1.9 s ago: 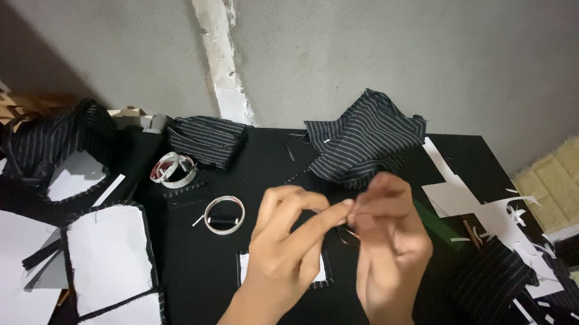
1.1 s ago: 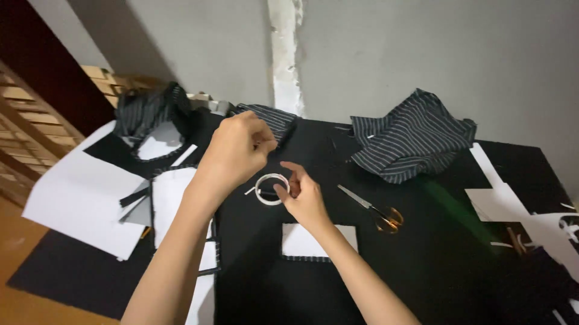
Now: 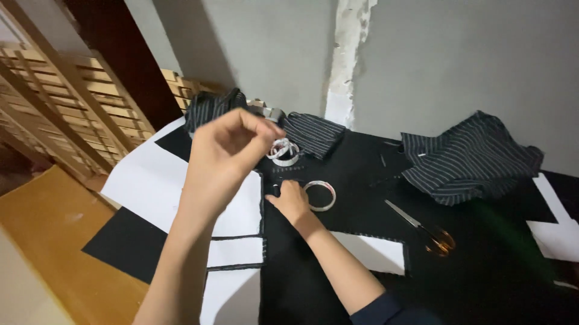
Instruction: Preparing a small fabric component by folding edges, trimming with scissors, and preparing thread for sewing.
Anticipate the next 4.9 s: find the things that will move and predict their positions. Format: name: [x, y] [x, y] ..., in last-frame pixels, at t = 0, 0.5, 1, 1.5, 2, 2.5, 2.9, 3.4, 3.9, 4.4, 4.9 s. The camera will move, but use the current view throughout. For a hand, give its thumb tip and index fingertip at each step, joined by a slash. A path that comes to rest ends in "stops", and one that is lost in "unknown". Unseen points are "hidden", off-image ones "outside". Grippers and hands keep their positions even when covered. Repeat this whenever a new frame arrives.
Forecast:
scissors with amber handles: [423, 230] [423, 230] [423, 230] [423, 230] [422, 231] [367, 221] [321, 202] [372, 208] [457, 250] [507, 286] [507, 286]
black thread spool: [274, 189] [317, 191] [313, 201] stops
sewing needle with black thread: [281, 135] [283, 139] [264, 82] [162, 74] [96, 118] [66, 119] [39, 119] [63, 124] [236, 141] [391, 201] [370, 181]
left hand: [279, 135]/[280, 136] [271, 130]/[268, 145] [240, 66]/[238, 79] [163, 74]/[156, 110] [92, 125]/[85, 156] [35, 159]/[32, 173] [30, 128]/[27, 139] [55, 129]/[49, 140] [229, 146]/[227, 151] [384, 196]/[381, 205] [362, 177]/[363, 184]
right hand: [269, 198]/[281, 191] [316, 194]/[324, 190] [324, 192]/[328, 181] [387, 191]/[366, 198] [438, 248]/[443, 254] [356, 239]/[389, 240] [331, 213]/[340, 208] [366, 222]/[386, 221] [462, 265]/[478, 259] [384, 223]/[365, 202] [372, 232]/[360, 236]

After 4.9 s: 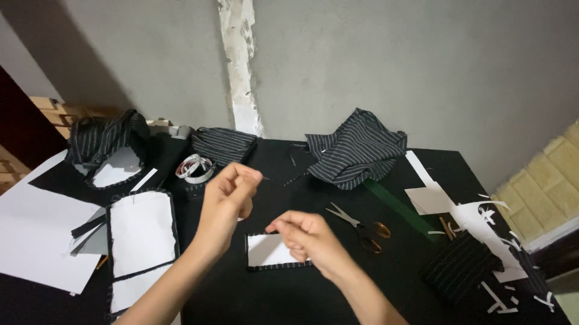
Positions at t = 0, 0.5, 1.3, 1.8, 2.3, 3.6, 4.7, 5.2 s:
sewing needle with black thread: [265, 179] [222, 146] [194, 157] [198, 135] [311, 159] [286, 144] [326, 159] [319, 166]
left hand: [254, 176]/[258, 182] [219, 145]/[219, 150] [188, 153]/[190, 155] [183, 142]/[184, 146] [271, 144]/[271, 145] [269, 115]/[261, 122] unknown
right hand: [277, 225]/[269, 232] [320, 183]/[314, 187] [331, 177]/[324, 183] [349, 216]/[342, 223] [320, 165]/[318, 158] [322, 167]/[320, 169] [344, 173]/[333, 173] [333, 190]/[326, 190]

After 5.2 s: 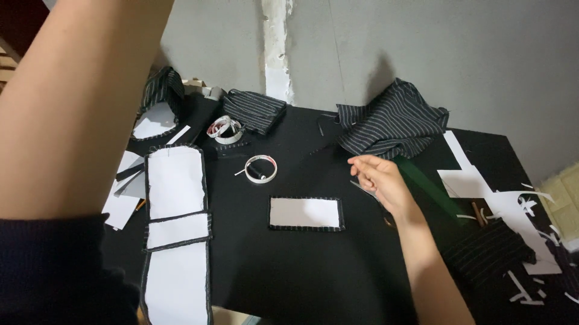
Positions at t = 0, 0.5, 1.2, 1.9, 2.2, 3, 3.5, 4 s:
sewing needle with black thread: [346, 135] [326, 48] [340, 124] [317, 154] [317, 166] [323, 178] [314, 176] [307, 165]
right hand: [358, 161]/[350, 161] [374, 102]/[360, 88] [341, 122]/[334, 134] [310, 134]/[299, 142] [338, 121]/[326, 132] [358, 141]/[365, 158] [320, 188]/[320, 183] [326, 198]/[324, 198]

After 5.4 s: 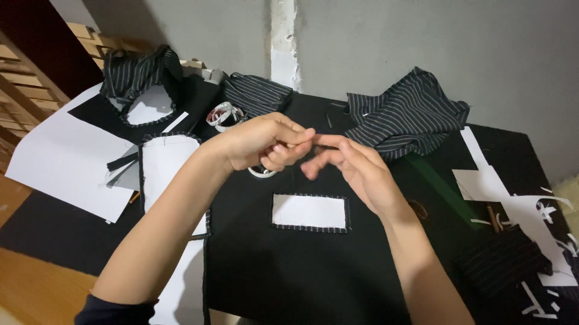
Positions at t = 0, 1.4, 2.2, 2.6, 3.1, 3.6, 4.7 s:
sewing needle with black thread: [316, 137] [315, 212] [323, 148] [350, 144] [346, 124] [255, 78] [348, 147]
left hand: [313, 134]/[300, 155] [294, 166]/[295, 163] [319, 146]/[317, 152] [342, 147]/[352, 128] [347, 118]/[346, 129] [246, 71]/[250, 81] [302, 115]/[303, 107]
right hand: [344, 141]/[309, 138] [379, 246]/[361, 242] [406, 158]/[394, 146] [360, 150]/[353, 149] [360, 167]/[352, 173] [381, 144]/[377, 155] [357, 146]/[346, 154]

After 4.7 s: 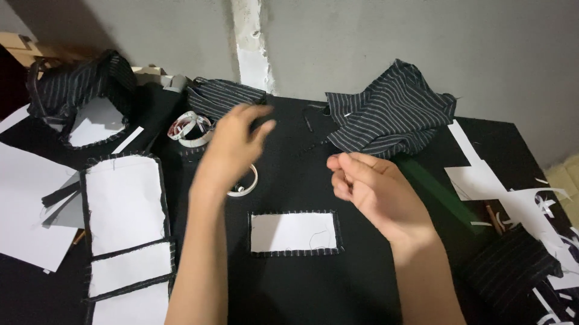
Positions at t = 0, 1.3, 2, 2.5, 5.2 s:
sewing needle with black thread: [328, 158] [286, 131] [315, 150] [315, 147] [267, 218]
left hand: [271, 121]/[273, 113] [288, 107]/[264, 137] [321, 126]/[290, 153] [323, 125]/[287, 153] unknown
right hand: [339, 156]/[327, 166] [343, 171]/[349, 176] [327, 183]/[327, 184] [329, 181]/[327, 186] [272, 227]/[272, 227]

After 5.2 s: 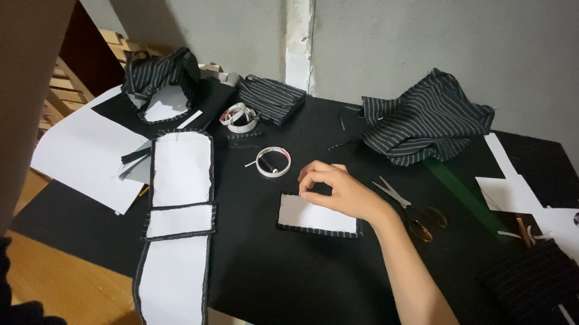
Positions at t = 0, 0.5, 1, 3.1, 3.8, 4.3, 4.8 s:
sewing needle with black thread: [298, 190] [310, 152] hidden [311, 192] [336, 168] [338, 164] [336, 163]
right hand: [301, 198]/[301, 198] [330, 165]/[311, 153] [416, 149]/[428, 143] [551, 151]/[545, 147] [351, 173]/[340, 182] [355, 171]/[343, 175] [348, 172]/[336, 177]

